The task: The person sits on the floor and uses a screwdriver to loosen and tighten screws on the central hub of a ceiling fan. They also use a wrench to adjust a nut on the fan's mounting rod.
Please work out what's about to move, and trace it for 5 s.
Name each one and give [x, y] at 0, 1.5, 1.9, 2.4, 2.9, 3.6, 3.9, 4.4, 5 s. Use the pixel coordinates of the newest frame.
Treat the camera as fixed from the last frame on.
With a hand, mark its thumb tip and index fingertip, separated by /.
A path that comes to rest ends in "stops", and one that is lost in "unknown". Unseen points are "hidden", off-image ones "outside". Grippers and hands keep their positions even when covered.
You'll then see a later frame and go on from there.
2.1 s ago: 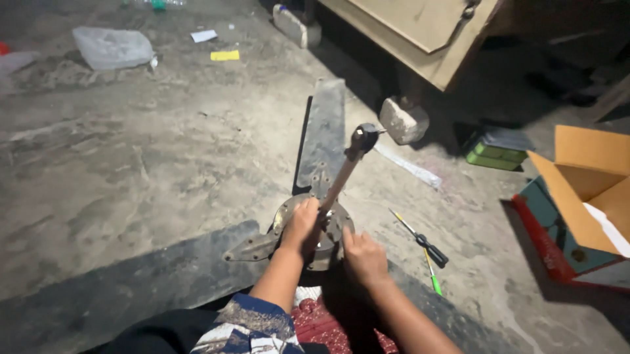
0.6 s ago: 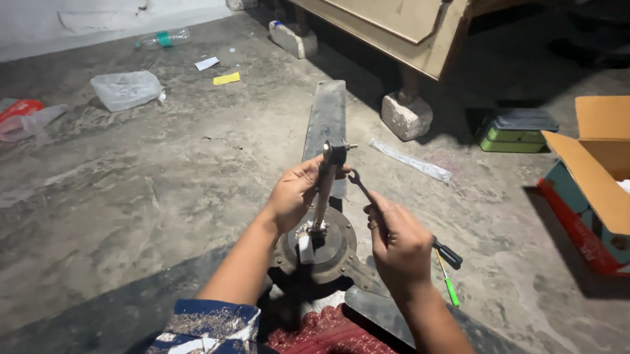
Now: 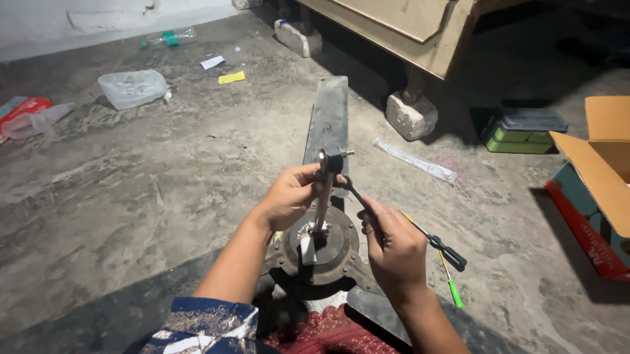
ceiling fan with mounting rod: [317, 241] [317, 242] [309, 242] [315, 239] [305, 239] [309, 233] [309, 229] [306, 229] [295, 231]
small metal open-end wrench: [360, 200] [359, 206] [362, 204] [355, 205] [358, 202] [353, 183] [353, 182] [339, 178] [330, 172]
left hand: [324, 182]/[336, 174] [341, 156]/[333, 161] [330, 172]/[313, 151] [335, 164]/[339, 161] [330, 159]/[321, 156] [338, 181]/[314, 151] [338, 178]/[320, 152] [340, 180]/[324, 157] [336, 175]/[320, 157]
right hand: [369, 218]/[365, 196] [368, 222]/[364, 203] [369, 218]/[366, 201] [365, 217]/[362, 204] [366, 213]/[364, 201] [361, 202]/[358, 187] [362, 205]/[360, 185] [341, 196]/[337, 180] [336, 197]/[335, 172]

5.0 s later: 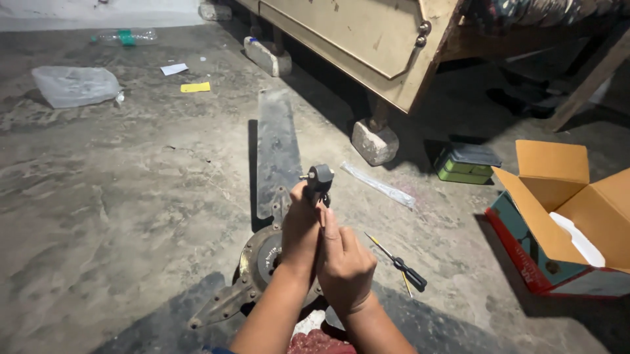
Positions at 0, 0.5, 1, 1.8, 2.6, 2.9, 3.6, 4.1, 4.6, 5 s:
ceiling fan with mounting rod: [279, 261] [287, 266] [301, 275] [308, 267] [318, 269] [320, 271] [311, 278] [301, 271] [297, 276] [289, 274]
small metal open-end wrench: [326, 204] hidden hidden [339, 204] hidden hidden hidden hidden hidden hidden
left hand: [323, 205]/[308, 186] [317, 203]/[306, 186] [320, 197]/[297, 186] [313, 196]/[310, 210] [306, 186]/[324, 192] [313, 189]/[329, 193] [324, 213]/[321, 205] [319, 209]/[312, 181] [321, 209]/[324, 195] [313, 218]/[291, 186]
right hand: [329, 227]/[332, 204] [335, 208]/[332, 203] [301, 202]/[313, 213] [333, 211]/[341, 205] [337, 175]/[321, 188] [330, 170]/[312, 187] [321, 164]/[307, 177] [317, 168]/[312, 169] [323, 169]/[317, 173] [357, 203]/[355, 198]

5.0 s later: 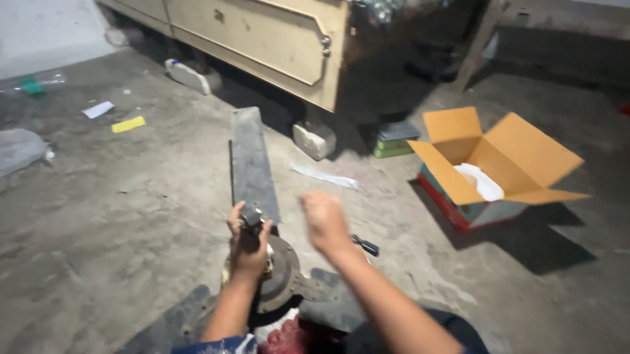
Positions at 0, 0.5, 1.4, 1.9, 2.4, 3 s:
ceiling fan with mounting rod: [264, 272] [262, 270] [252, 272] stops
small metal open-end wrench: hidden [292, 200] [291, 211] [292, 209] [276, 218] [282, 197]
left hand: [272, 221]/[245, 200] [283, 221]/[262, 194] [278, 209]/[252, 209] [289, 217]/[268, 199] [286, 216]/[268, 203] [289, 215]/[271, 204]
right hand: [301, 201]/[300, 197] [322, 178]/[301, 198] [321, 190]/[302, 210] [322, 194]/[302, 205] [290, 226]/[290, 230] [273, 152]/[278, 159]

